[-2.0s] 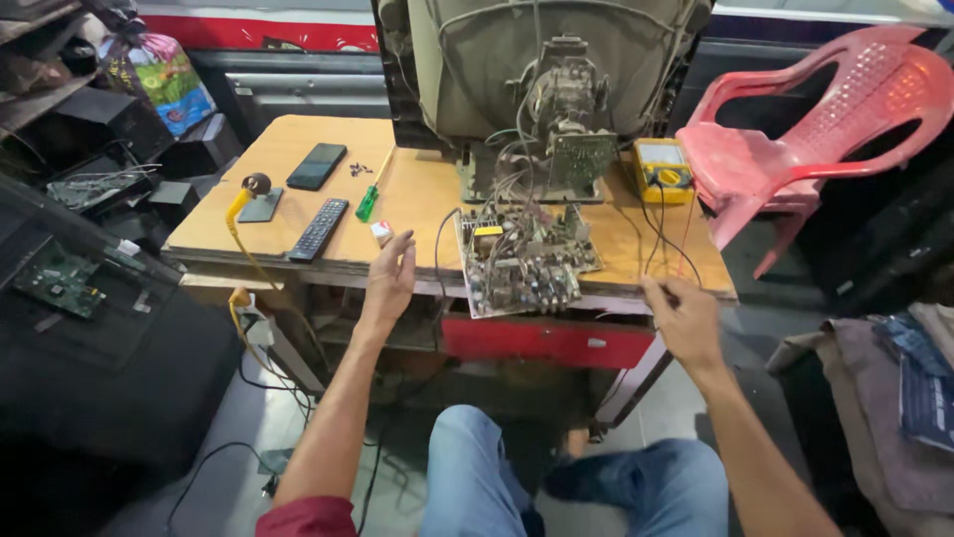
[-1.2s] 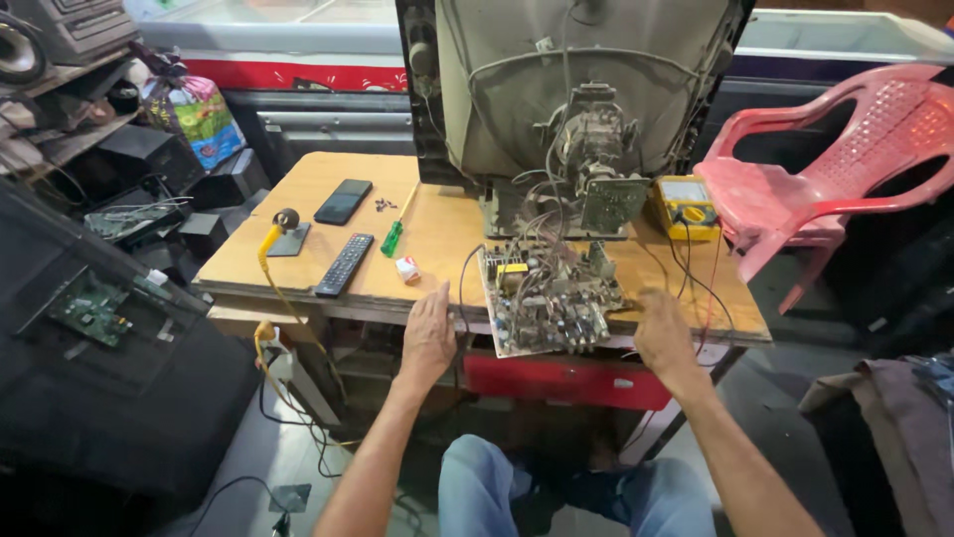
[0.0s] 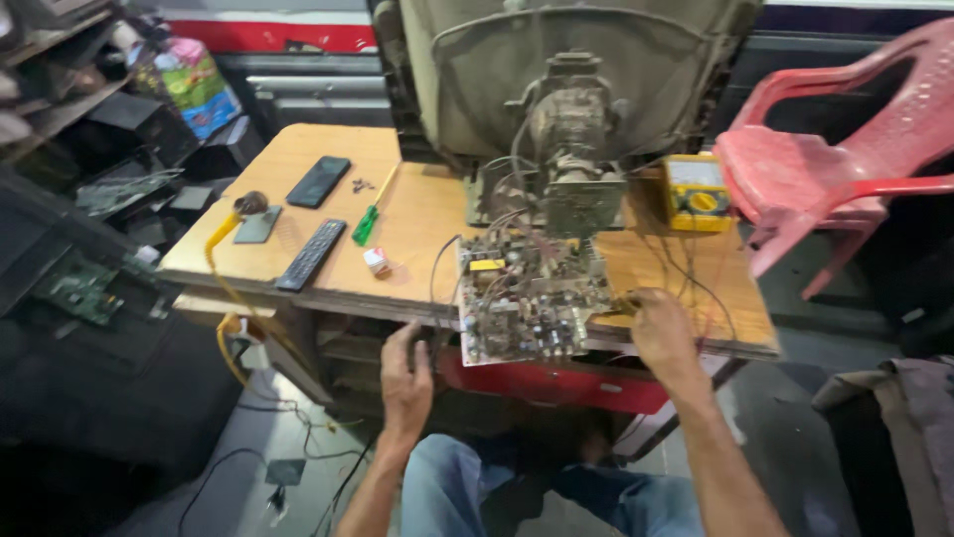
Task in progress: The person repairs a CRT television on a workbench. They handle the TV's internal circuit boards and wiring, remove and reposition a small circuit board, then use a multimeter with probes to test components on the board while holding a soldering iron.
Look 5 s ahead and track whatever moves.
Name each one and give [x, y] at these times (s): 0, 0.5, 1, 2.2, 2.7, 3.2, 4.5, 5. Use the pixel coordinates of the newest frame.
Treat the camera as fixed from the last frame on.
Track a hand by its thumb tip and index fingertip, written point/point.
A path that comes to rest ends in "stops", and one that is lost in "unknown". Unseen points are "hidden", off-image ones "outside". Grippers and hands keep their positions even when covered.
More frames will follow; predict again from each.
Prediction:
dusty TV main circuit board: [531, 297] [531, 297] [531, 297] [531, 297] [531, 297] [531, 297] [544, 313] [532, 308]
black TV power cord: [434, 325] [397, 381] [398, 393] [436, 341] [436, 341] [436, 341] [421, 326] [431, 321]
left hand: [420, 344]/[413, 323] [347, 368]/[340, 354] [215, 358]/[211, 345] [223, 382]/[206, 348] [348, 481]/[334, 451] [413, 498]/[407, 474] [466, 347]/[462, 332] [488, 344]/[496, 335]
right hand: [642, 310]/[632, 298] [660, 306]/[656, 300] [671, 309]/[667, 306] [671, 316]/[664, 304] [646, 323]/[641, 310] [614, 343]/[615, 330] [619, 276]/[634, 281] [623, 286]/[636, 270]

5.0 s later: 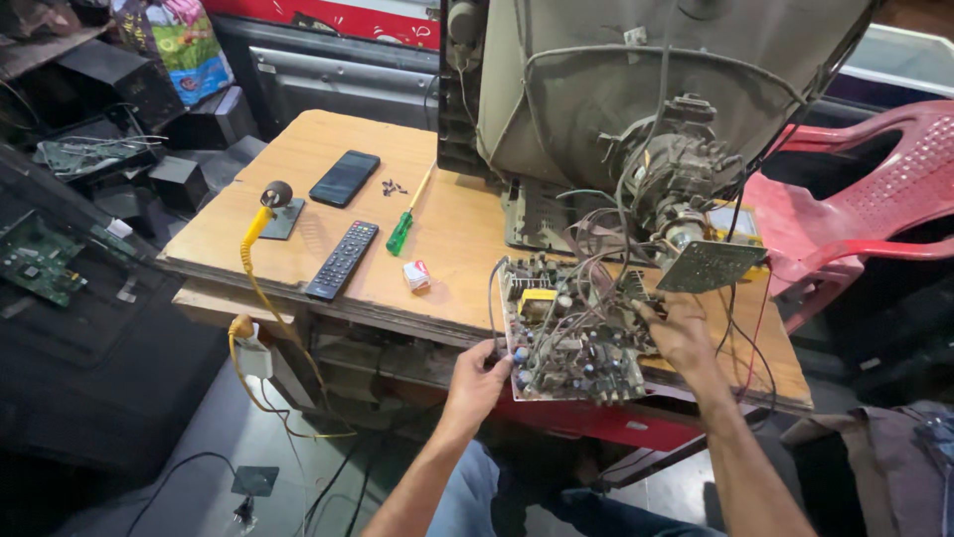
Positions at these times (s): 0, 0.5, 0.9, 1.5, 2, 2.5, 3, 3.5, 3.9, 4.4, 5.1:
dusty TV main circuit board: [575, 331] [587, 316] [588, 307] [579, 299] [565, 303] [546, 296] [540, 288] stops
black TV power cord: [493, 337] [511, 320] [510, 305] [503, 299] [480, 304] [465, 299] [441, 289] [463, 282] [470, 286] stops
left hand: [513, 357]/[519, 349] [523, 328]/[530, 321] [529, 317]/[538, 315] [515, 312]/[524, 309] [474, 308]/[480, 299] [446, 310]/[451, 309] [438, 298]/[441, 296] [458, 287]/[465, 283] [469, 292]/[473, 285] stops
right hand: [635, 313]/[646, 300] [659, 303]/[667, 301] [665, 301]/[676, 311] [654, 321]/[659, 292] [626, 301]/[629, 288] [614, 302]/[616, 272] [604, 319]/[611, 287] [613, 299]/[608, 289] [630, 250]/[632, 243] [629, 233]/[627, 239] [629, 243]/[634, 237]

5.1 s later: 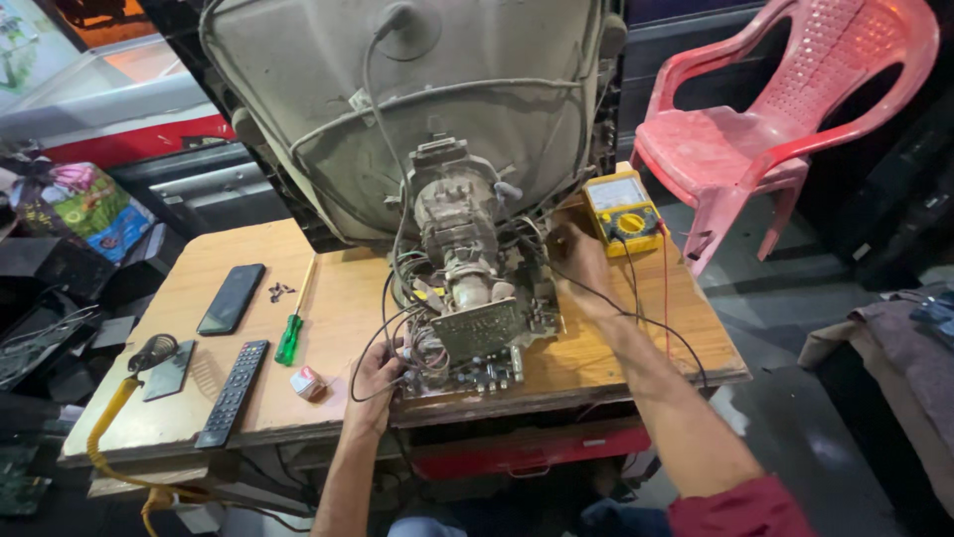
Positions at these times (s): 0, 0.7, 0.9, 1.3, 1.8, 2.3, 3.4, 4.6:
dusty TV main circuit board: [468, 325] [485, 349] [490, 362] [496, 366] [502, 367] [509, 364] [528, 370] [549, 371]
black TV power cord: [353, 380] [372, 398] [382, 407] [394, 410] [411, 399] [389, 369] [418, 364] [417, 365]
left hand: [404, 350]/[410, 343] [416, 384]/[424, 373] [422, 395]/[424, 381] [420, 401]/[423, 388] [424, 404]/[423, 394] [388, 372]/[378, 355] [426, 365]/[419, 348] [424, 368]/[413, 346]
right hand: [550, 245]/[554, 237] [562, 274]/[565, 277] [565, 284]/[573, 284] [543, 279]/[538, 268] [499, 272]/[488, 243] [538, 254]/[533, 226] [538, 307]/[541, 275] [552, 289]/[559, 286]

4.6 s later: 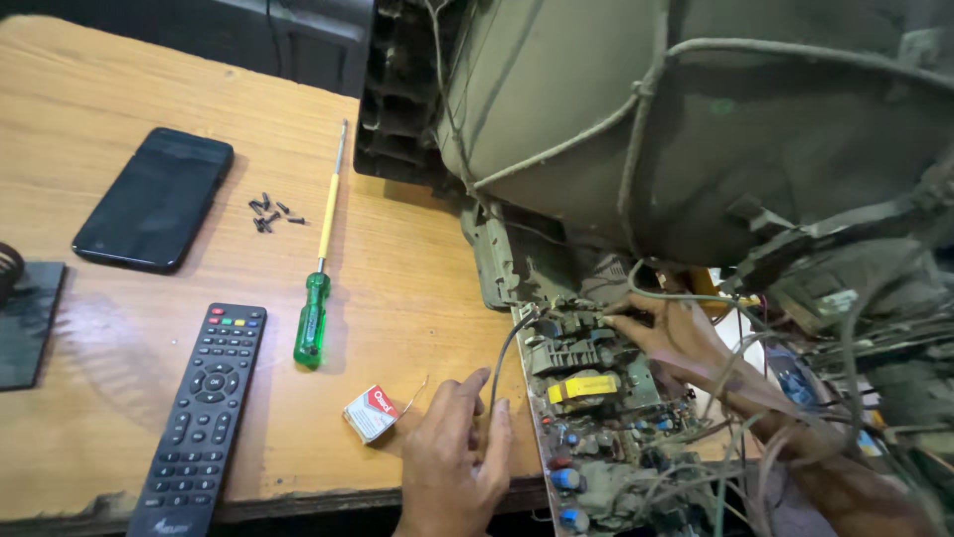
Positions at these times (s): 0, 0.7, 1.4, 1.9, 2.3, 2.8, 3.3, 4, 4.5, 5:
dusty TV main circuit board: [644, 436] [588, 397] [541, 382] [570, 392] [570, 392] [560, 368] [572, 370] [577, 359] [574, 358] [578, 339]
black TV power cord: [490, 400] [444, 347] [401, 327] [396, 325] [394, 370] [410, 373] [429, 378] [455, 361] [447, 364] [430, 335]
left hand: [503, 407]/[485, 370] [448, 357]/[436, 339] [415, 328]/[405, 307] [413, 340]/[396, 304] [414, 411]/[388, 368] [426, 404]/[423, 405] [452, 422]/[443, 404] [465, 401]/[463, 373] [460, 401]/[458, 372] [444, 366]/[442, 350]
right hand: [615, 323]/[612, 317] [569, 299]/[548, 290] [533, 256]/[521, 241] [638, 322]/[636, 295] [605, 336]/[604, 342] [591, 319]/[588, 324] [597, 325]/[593, 319] [613, 320]/[606, 320] [609, 323]/[599, 322] [612, 318]/[607, 305]

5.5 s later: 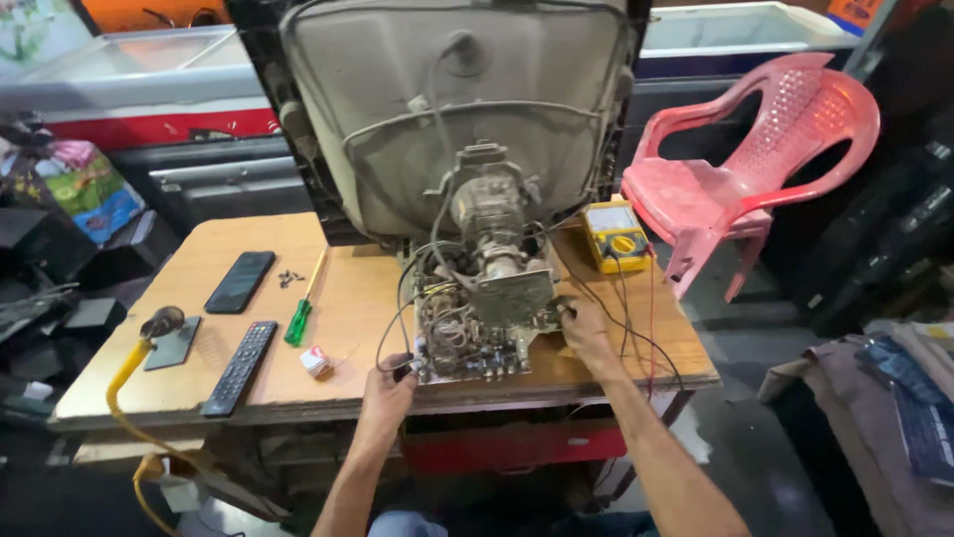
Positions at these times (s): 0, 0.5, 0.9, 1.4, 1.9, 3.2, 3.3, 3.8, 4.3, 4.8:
dusty TV main circuit board: [480, 319] [466, 324] [461, 322] [465, 320] [472, 317] [476, 306] [478, 303] [489, 297] stops
black TV power cord: [379, 352] [338, 358] [336, 361] [342, 362] [340, 359] [357, 343] [378, 335] [416, 367] [430, 397] [430, 352]
left hand: [418, 369]/[415, 354] [390, 379]/[391, 363] [388, 381]/[386, 360] [393, 380]/[392, 360] [392, 379]/[393, 359] [405, 356]/[404, 337] [409, 354]/[402, 332] [413, 382]/[405, 367] [432, 409]/[425, 403] [453, 362]/[434, 343]
right hand: [561, 308]/[557, 316] [545, 296]/[544, 297] [526, 244]/[530, 237] [536, 244]/[543, 240] [544, 281]/[551, 280] [551, 269]/[550, 272] [552, 272]/[552, 275] [570, 279]/[569, 269] [586, 273]/[586, 265] [584, 272]/[586, 267]

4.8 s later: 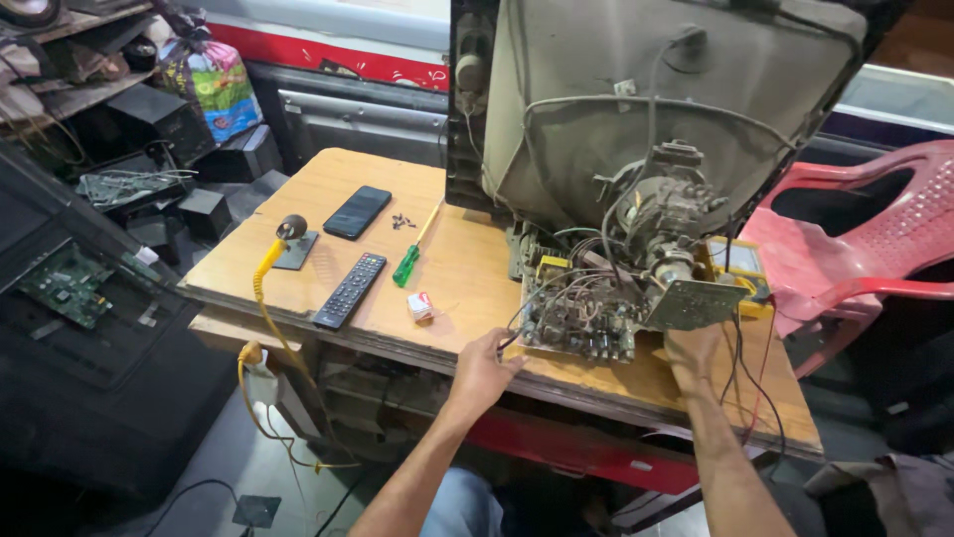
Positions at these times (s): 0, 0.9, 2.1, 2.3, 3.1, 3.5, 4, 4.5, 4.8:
dusty TV main circuit board: [590, 304] [585, 298] [568, 297] [566, 298] [577, 293] [584, 281] stops
black TV power cord: [504, 340] [507, 325] [479, 313] [474, 311] [485, 308] [498, 292] [501, 294] [487, 295] [483, 322]
left hand: [524, 357]/[509, 333] [515, 335]/[507, 334] [506, 333]/[490, 331] [502, 334]/[490, 329] [511, 328]/[498, 328] [523, 311]/[504, 318] [522, 309]/[507, 283] [503, 312]/[497, 296] [452, 197]/[457, 206]
right hand: [675, 309]/[678, 304] [666, 303]/[672, 301] [646, 335]/[657, 292] [640, 330]/[660, 292] [648, 316]/[646, 299] [655, 308]/[653, 295] [659, 305]/[658, 285] [665, 319]/[673, 288] [658, 320]/[659, 307]

